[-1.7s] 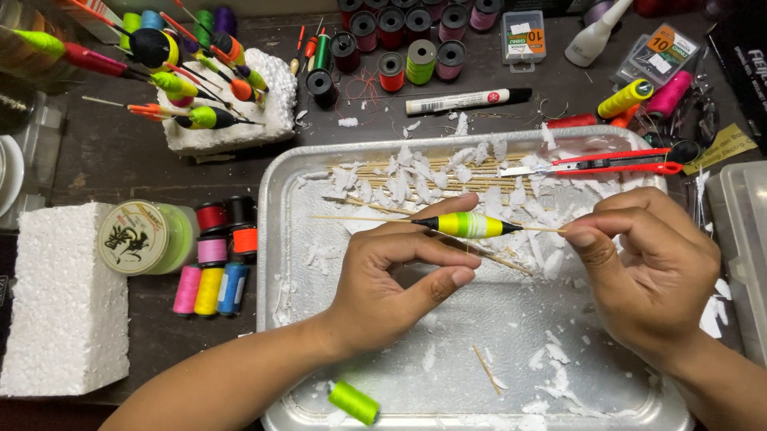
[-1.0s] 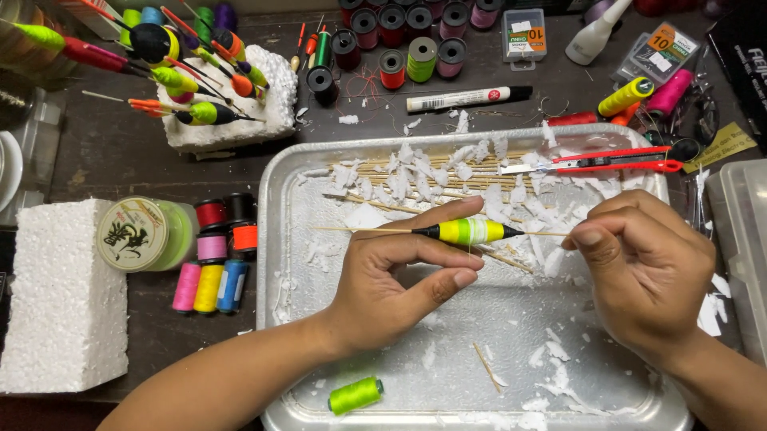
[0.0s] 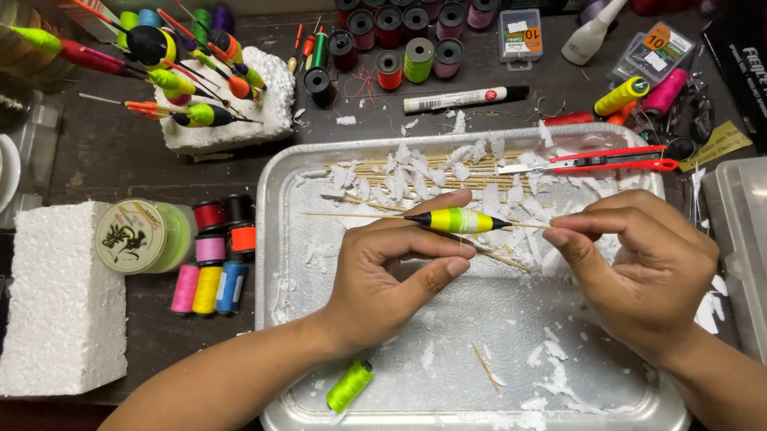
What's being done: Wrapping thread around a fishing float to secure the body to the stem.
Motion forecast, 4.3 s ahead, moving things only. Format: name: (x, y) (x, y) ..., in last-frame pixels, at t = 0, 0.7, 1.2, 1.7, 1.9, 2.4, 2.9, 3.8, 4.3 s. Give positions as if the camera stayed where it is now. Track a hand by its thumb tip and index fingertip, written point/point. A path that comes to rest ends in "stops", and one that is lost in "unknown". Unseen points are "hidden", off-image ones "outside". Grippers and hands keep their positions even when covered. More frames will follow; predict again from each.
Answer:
left hand: (465, 260)/(470, 256) (467, 266)/(472, 262) (468, 268)/(473, 265) (469, 271)/(473, 265) (469, 273)/(474, 263) (471, 275)/(474, 272) (472, 276)/(474, 272) (467, 266)/(471, 259) (466, 274)/(473, 264)
right hand: (550, 222)/(562, 223) (558, 222)/(564, 227) (563, 223)/(566, 230) (572, 223)/(567, 242) (571, 224)/(566, 245) (573, 223)/(568, 259) (577, 226)/(567, 260) (552, 240)/(556, 225) (549, 237)/(556, 237)

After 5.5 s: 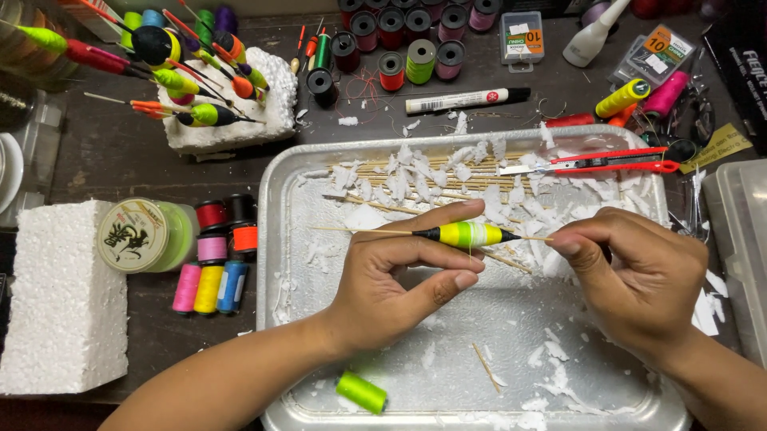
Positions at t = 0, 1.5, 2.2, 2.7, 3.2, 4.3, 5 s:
right hand: (562, 235)/(557, 243) (554, 234)/(560, 238) (562, 235)/(563, 240) (571, 234)/(563, 247) (574, 236)/(562, 263) (556, 233)/(562, 238) (563, 235)/(563, 240)

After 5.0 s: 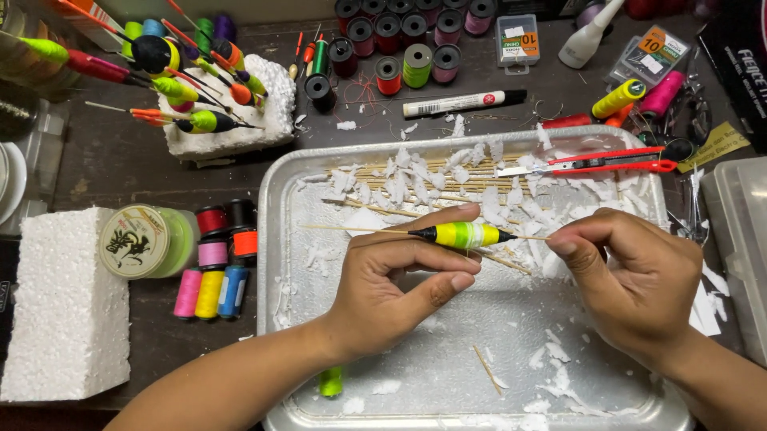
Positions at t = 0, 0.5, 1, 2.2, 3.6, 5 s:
yellow, green and black fishing float: (463, 235) (461, 239) (449, 225) stops
left hand: (471, 277)/(475, 271) (470, 278)/(474, 268) (461, 258)/(467, 249) (460, 266)/(467, 256) (458, 259)/(464, 249) (461, 264)/(464, 255)
right hand: (560, 235)/(561, 240) (567, 240)/(556, 253) (546, 236)/(553, 228) (564, 232)/(566, 249) (528, 253)/(534, 227) (553, 228)/(563, 234)

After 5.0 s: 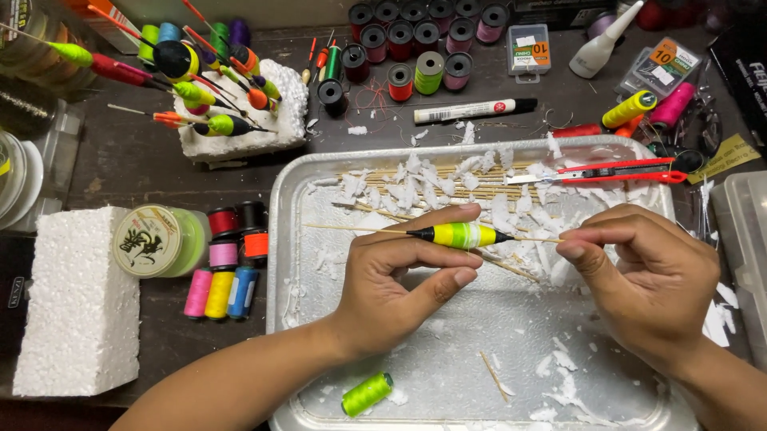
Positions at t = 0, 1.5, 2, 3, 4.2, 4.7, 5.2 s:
right hand: (563, 237)/(573, 243) (593, 233)/(588, 282) (563, 244)/(573, 231) (575, 235)/(579, 234) (583, 236)/(581, 251) (587, 234)/(581, 255) (591, 233)/(583, 259)

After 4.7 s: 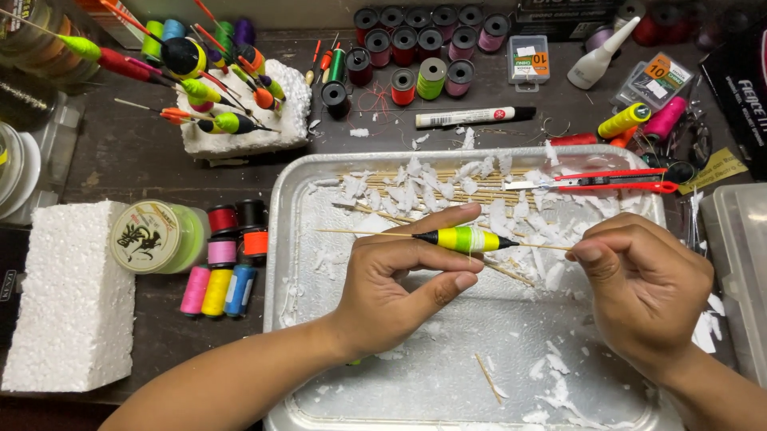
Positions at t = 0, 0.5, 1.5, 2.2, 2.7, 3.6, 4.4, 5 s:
yellow, green and black fishing float: (465, 239) (467, 242) (466, 242) (474, 227) (473, 229) stops
right hand: (584, 239)/(578, 260) (588, 239)/(579, 264) (584, 239)/(571, 270) (570, 227)/(582, 231) (573, 233)/(582, 235) (573, 240)/(575, 242) (576, 239)/(580, 247) (574, 235)/(573, 245)

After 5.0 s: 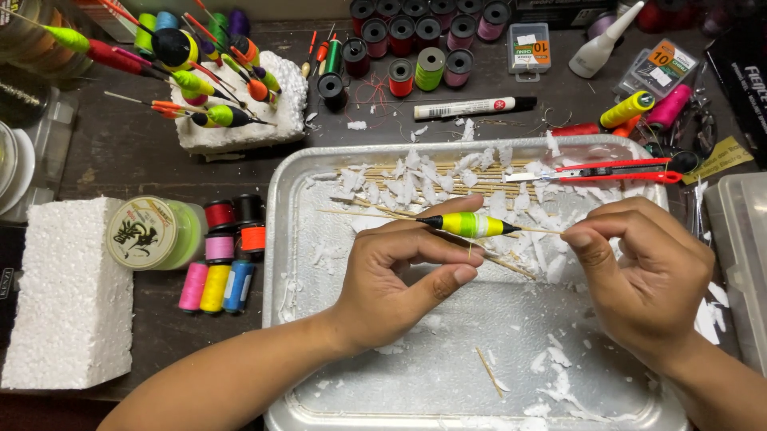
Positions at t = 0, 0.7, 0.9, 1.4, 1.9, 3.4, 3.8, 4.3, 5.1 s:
right hand: (576, 227)/(574, 238) (579, 226)/(578, 240) (576, 227)/(575, 240) (579, 234)/(572, 255) (579, 239)/(569, 274) (567, 233)/(570, 236) (569, 233)/(571, 238) (565, 238)/(566, 243) (575, 242)/(565, 261)

